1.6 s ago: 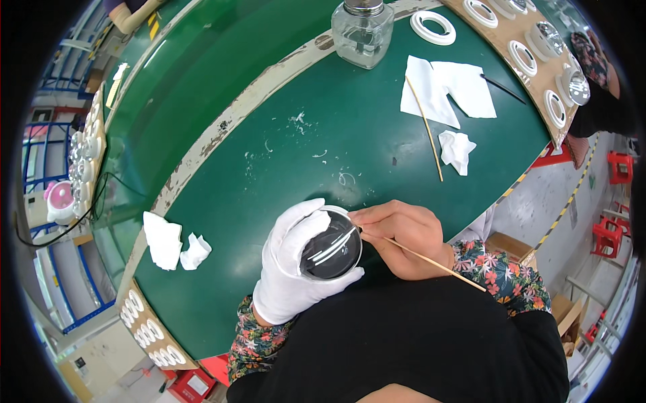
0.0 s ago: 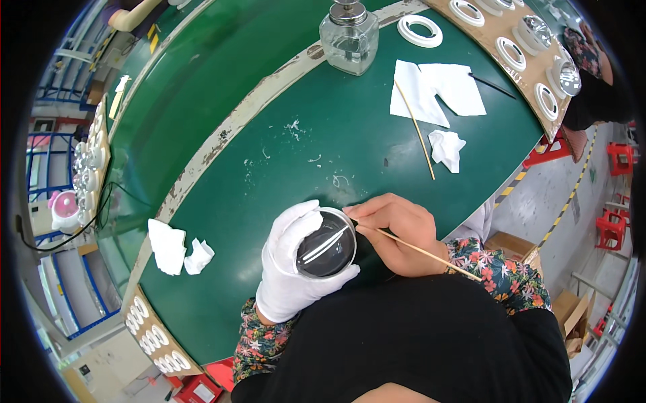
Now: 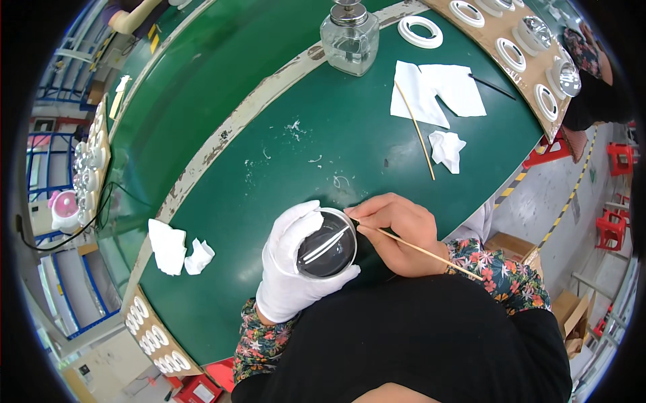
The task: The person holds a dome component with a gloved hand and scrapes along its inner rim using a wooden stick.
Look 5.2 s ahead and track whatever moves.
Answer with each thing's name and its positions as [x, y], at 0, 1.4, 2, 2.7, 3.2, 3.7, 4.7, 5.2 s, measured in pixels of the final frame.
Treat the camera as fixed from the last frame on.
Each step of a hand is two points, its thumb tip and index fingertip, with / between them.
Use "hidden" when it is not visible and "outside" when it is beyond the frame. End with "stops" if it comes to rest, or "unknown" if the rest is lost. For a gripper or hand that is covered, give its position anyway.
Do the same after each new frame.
clear dome component with white base: [326, 244] [328, 243] [328, 243] [323, 242] [315, 248] [315, 250] [314, 251] [318, 247]
thin wooden stick: [415, 248] [399, 269] [424, 203] [442, 219] [447, 215] [408, 256] [397, 270] [402, 261]
left hand: [358, 270]/[324, 218] [358, 267]/[328, 213] [360, 267]/[330, 217] [352, 258]/[320, 215] [340, 277]/[312, 222] [341, 273]/[314, 219] [352, 271]/[310, 223] [353, 260]/[316, 220]
right hand: [363, 227]/[370, 225] [375, 232]/[365, 221] [373, 224]/[368, 220] [395, 210]/[385, 209] [409, 211]/[387, 211] [370, 248]/[373, 242] [367, 252]/[367, 251] [364, 247]/[369, 245]

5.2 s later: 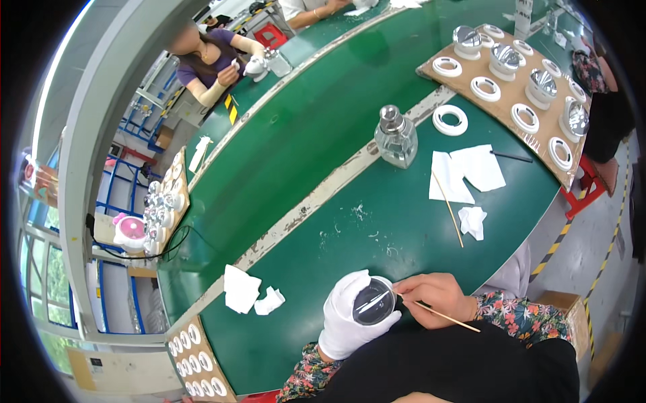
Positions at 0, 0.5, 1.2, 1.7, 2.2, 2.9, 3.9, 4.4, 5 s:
thin wooden stick: [437, 312] [425, 303] [436, 299] [443, 297] [439, 296] [439, 295] [443, 319] [436, 317] [443, 327]
right hand: [409, 302]/[412, 299] [397, 295]/[391, 288] [409, 291]/[408, 285] [414, 295]/[415, 287] [410, 289]/[408, 281] [412, 290]/[407, 280] [415, 302]/[412, 301] [409, 299]/[403, 295] [412, 311]/[408, 306]

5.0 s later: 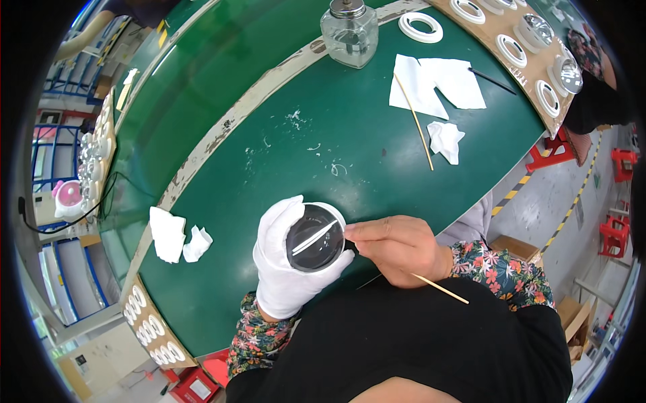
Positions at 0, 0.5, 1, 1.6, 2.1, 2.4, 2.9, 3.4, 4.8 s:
thin wooden stick: [409, 272] [403, 264] [395, 256] [404, 261] [404, 262] [405, 260] [410, 256] [389, 249] [392, 231]
right hand: [368, 250]/[363, 244] [365, 239]/[363, 236] [359, 231]/[358, 228] [368, 237]/[364, 234] [366, 235]/[363, 233] [367, 236]/[364, 234] [367, 235]/[364, 233] [349, 234]/[341, 224] [351, 225]/[347, 218]

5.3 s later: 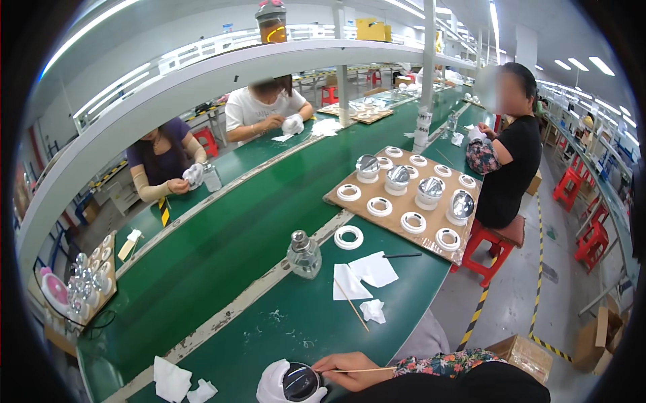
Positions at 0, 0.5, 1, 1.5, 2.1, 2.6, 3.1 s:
thin wooden stick: [356, 371] [353, 370] [354, 369] [355, 357] [358, 368] stops

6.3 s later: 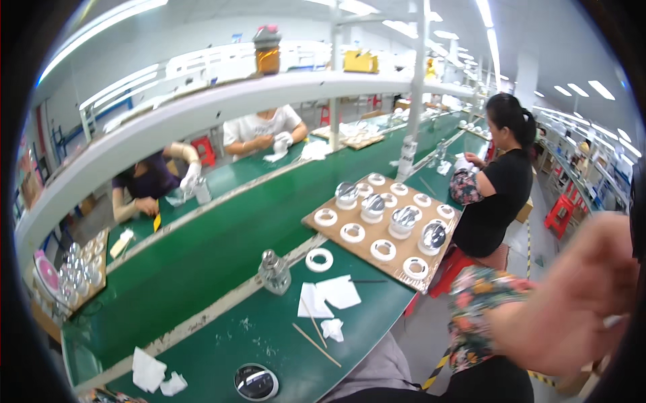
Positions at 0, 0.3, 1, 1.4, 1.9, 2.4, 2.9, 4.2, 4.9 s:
thin wooden stick: [317, 345] [317, 345] [317, 345] [317, 345] [317, 345] [319, 345] [312, 349] [306, 373] [304, 392]
left hand: outside/[167, 374] [179, 373]/[178, 322] [185, 363]/[187, 320] [224, 366]/[204, 343] [276, 390]/[245, 359] [280, 390]/[252, 361] [281, 393]/[256, 360] outside/[261, 368] outside/[254, 371]

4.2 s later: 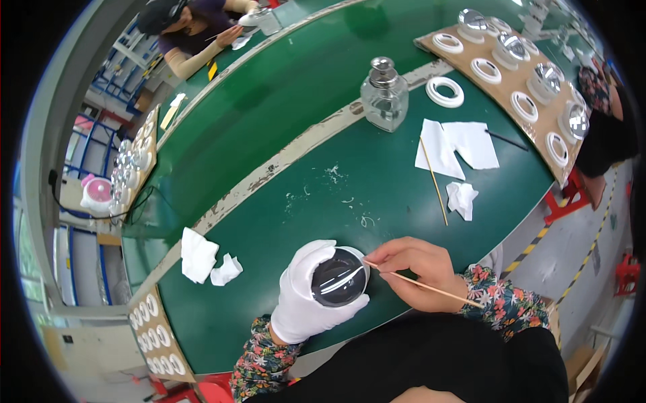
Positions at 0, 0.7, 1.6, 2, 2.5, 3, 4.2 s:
thin wooden stick: [423, 285] [409, 315] [412, 312] [406, 307] [400, 305] [399, 303] [404, 295]
right hand: [385, 272]/[387, 271] [380, 294]/[383, 296] [379, 293]/[387, 287] [380, 286]/[386, 284] [383, 281]/[387, 281] [385, 280]/[386, 277] [384, 276]/[387, 274]

